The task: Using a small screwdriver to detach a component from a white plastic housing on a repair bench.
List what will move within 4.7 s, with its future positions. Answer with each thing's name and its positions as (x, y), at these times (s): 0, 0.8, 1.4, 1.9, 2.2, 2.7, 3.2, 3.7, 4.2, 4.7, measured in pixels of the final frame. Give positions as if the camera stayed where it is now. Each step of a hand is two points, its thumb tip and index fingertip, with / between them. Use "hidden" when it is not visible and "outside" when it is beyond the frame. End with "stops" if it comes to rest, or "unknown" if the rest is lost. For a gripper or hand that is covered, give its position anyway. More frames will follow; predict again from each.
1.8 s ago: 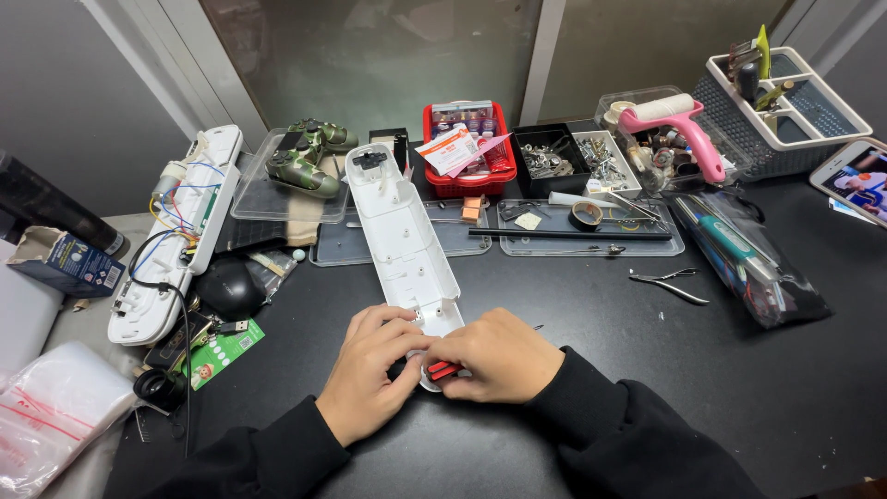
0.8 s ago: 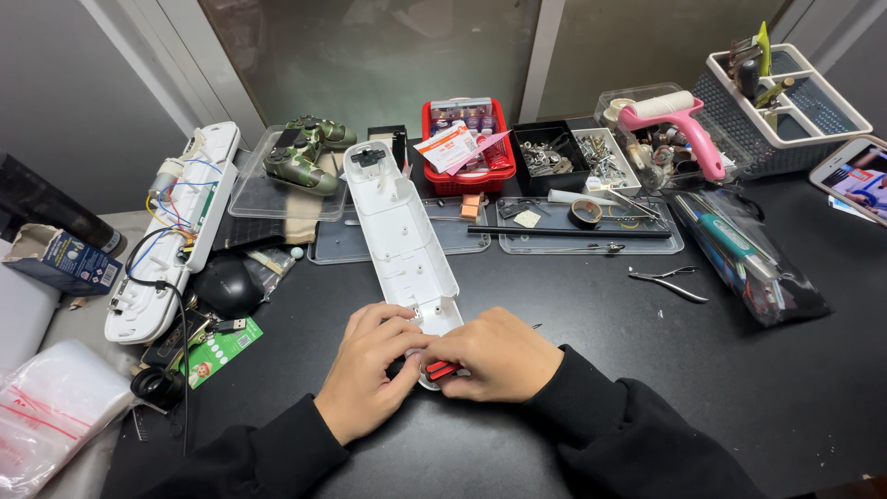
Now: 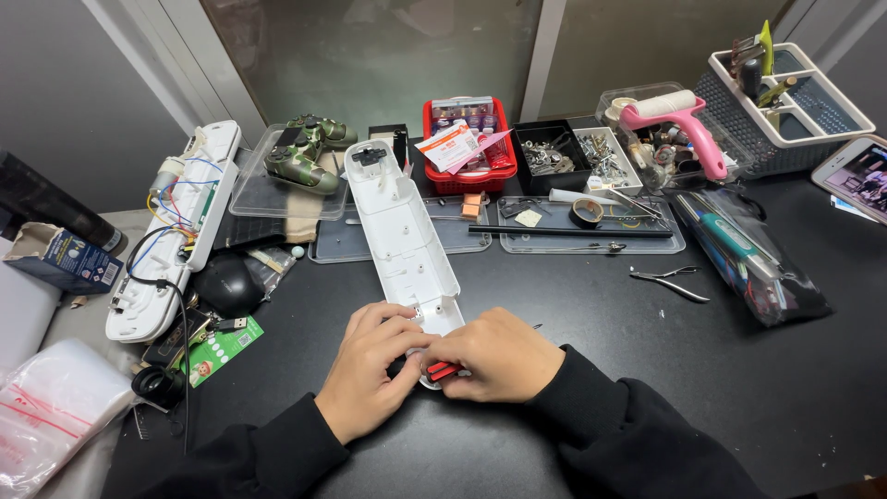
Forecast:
red and black screwdriver: (443, 370) (444, 370) (444, 370) (444, 370) (443, 370) (443, 369) (447, 360) (450, 356) stops
left hand: (421, 351)/(439, 346) (421, 352)/(439, 347) (421, 350)/(438, 347) (421, 352)/(439, 346) (422, 352)/(439, 348) (421, 351)/(439, 346) (416, 350)/(434, 340) (417, 349)/(427, 352) (417, 348)/(423, 354) (417, 349)/(428, 347)
right hand: (450, 377)/(425, 367) (449, 377)/(426, 367) (449, 378)/(426, 365) (449, 379)/(426, 367) (449, 378)/(428, 366) (449, 374)/(425, 365) (448, 363)/(420, 355) (444, 357)/(427, 349) (448, 353)/(428, 352) (448, 347)/(433, 346)

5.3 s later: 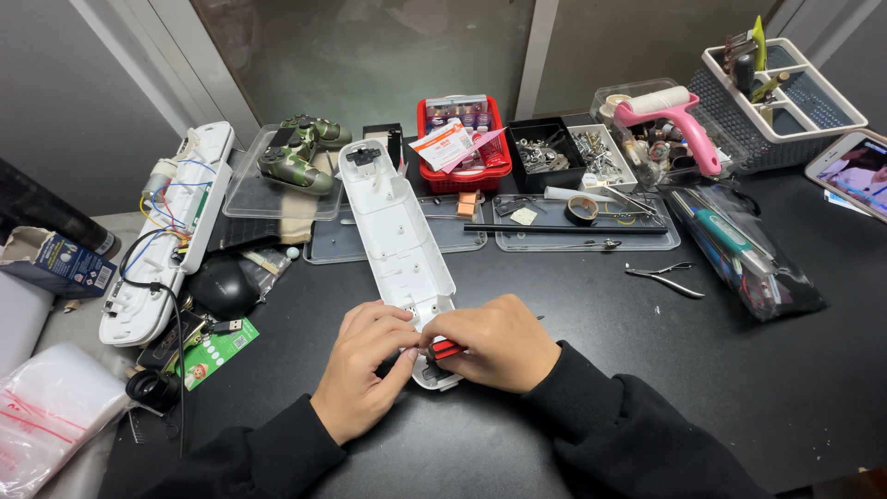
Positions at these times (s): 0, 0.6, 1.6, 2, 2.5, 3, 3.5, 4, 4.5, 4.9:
right hand: (438, 346)/(434, 341) (439, 343)/(434, 341) (437, 344)/(434, 338) (440, 341)/(436, 337) (443, 341)/(435, 338) (440, 343)/(432, 335) (442, 355)/(423, 333) (440, 354)/(419, 331) (439, 355)/(426, 335) (424, 355)/(429, 330)

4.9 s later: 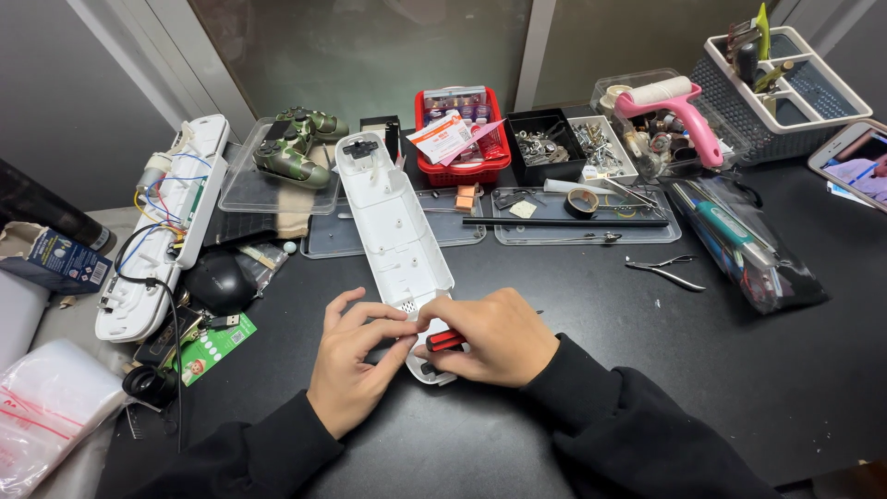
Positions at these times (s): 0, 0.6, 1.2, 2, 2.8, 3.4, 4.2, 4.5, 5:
red and black screwdriver: (443, 340) (435, 363) (430, 377) (427, 374) (426, 370) (432, 360) stops
right hand: (422, 350)/(427, 326) (416, 389)/(424, 355) (420, 382)/(435, 362) (418, 388)/(426, 361) (412, 392)/(425, 361) (412, 370)/(432, 352) (422, 361)/(429, 352) (413, 369)/(431, 352) (414, 360)/(434, 349)

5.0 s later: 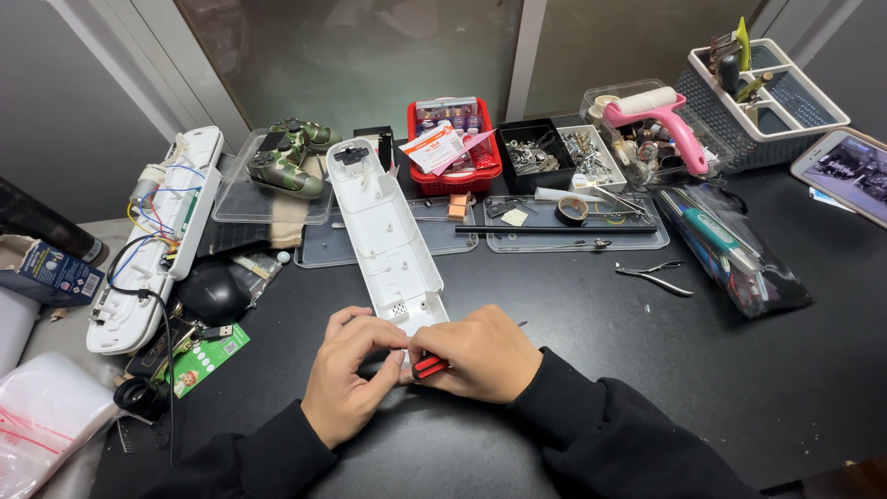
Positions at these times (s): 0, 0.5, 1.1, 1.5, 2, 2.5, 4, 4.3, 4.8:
red and black screwdriver: (430, 365) (434, 359) (455, 332) (490, 281) (484, 295) (492, 281) (525, 251) (524, 253) (486, 283)
left hand: (400, 352)/(406, 353) (396, 343)/(410, 338) (407, 349)/(417, 346) (408, 350)/(417, 343) (411, 354)/(420, 348) stops
right hand: (407, 368)/(427, 357) (400, 374)/(418, 350) (418, 346)/(443, 323) (466, 293)/(488, 282) (470, 323)/(483, 296) (493, 296)/(500, 290) (532, 263)/(544, 264) (530, 262)/(540, 267) (493, 292)/(472, 274)

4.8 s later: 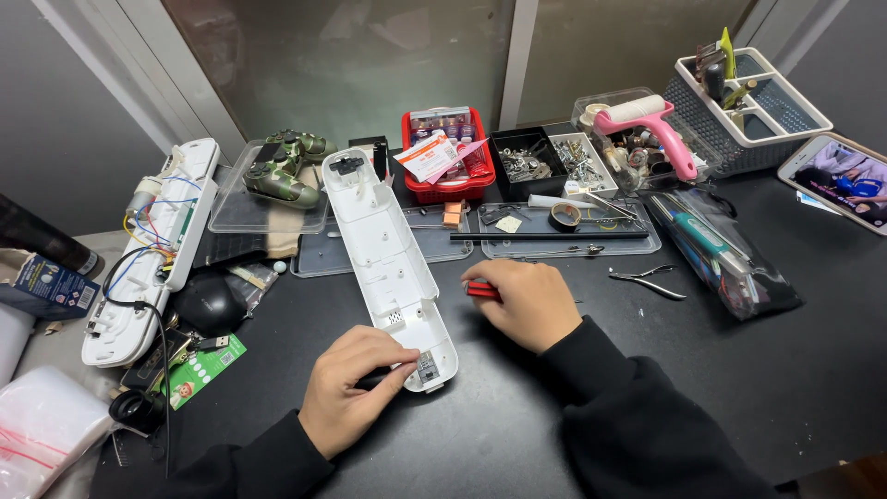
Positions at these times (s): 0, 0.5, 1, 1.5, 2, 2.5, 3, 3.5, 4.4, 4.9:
red and black screwdriver: (482, 290) (466, 337) (455, 354) (453, 359) (449, 368) stops
right hand: (489, 299)/(468, 281) (443, 321)/(437, 318) (433, 340)/(428, 334) (440, 340)/(427, 338) (433, 347)/(420, 349) (430, 350)/(414, 350) (422, 357)/(417, 352) stops

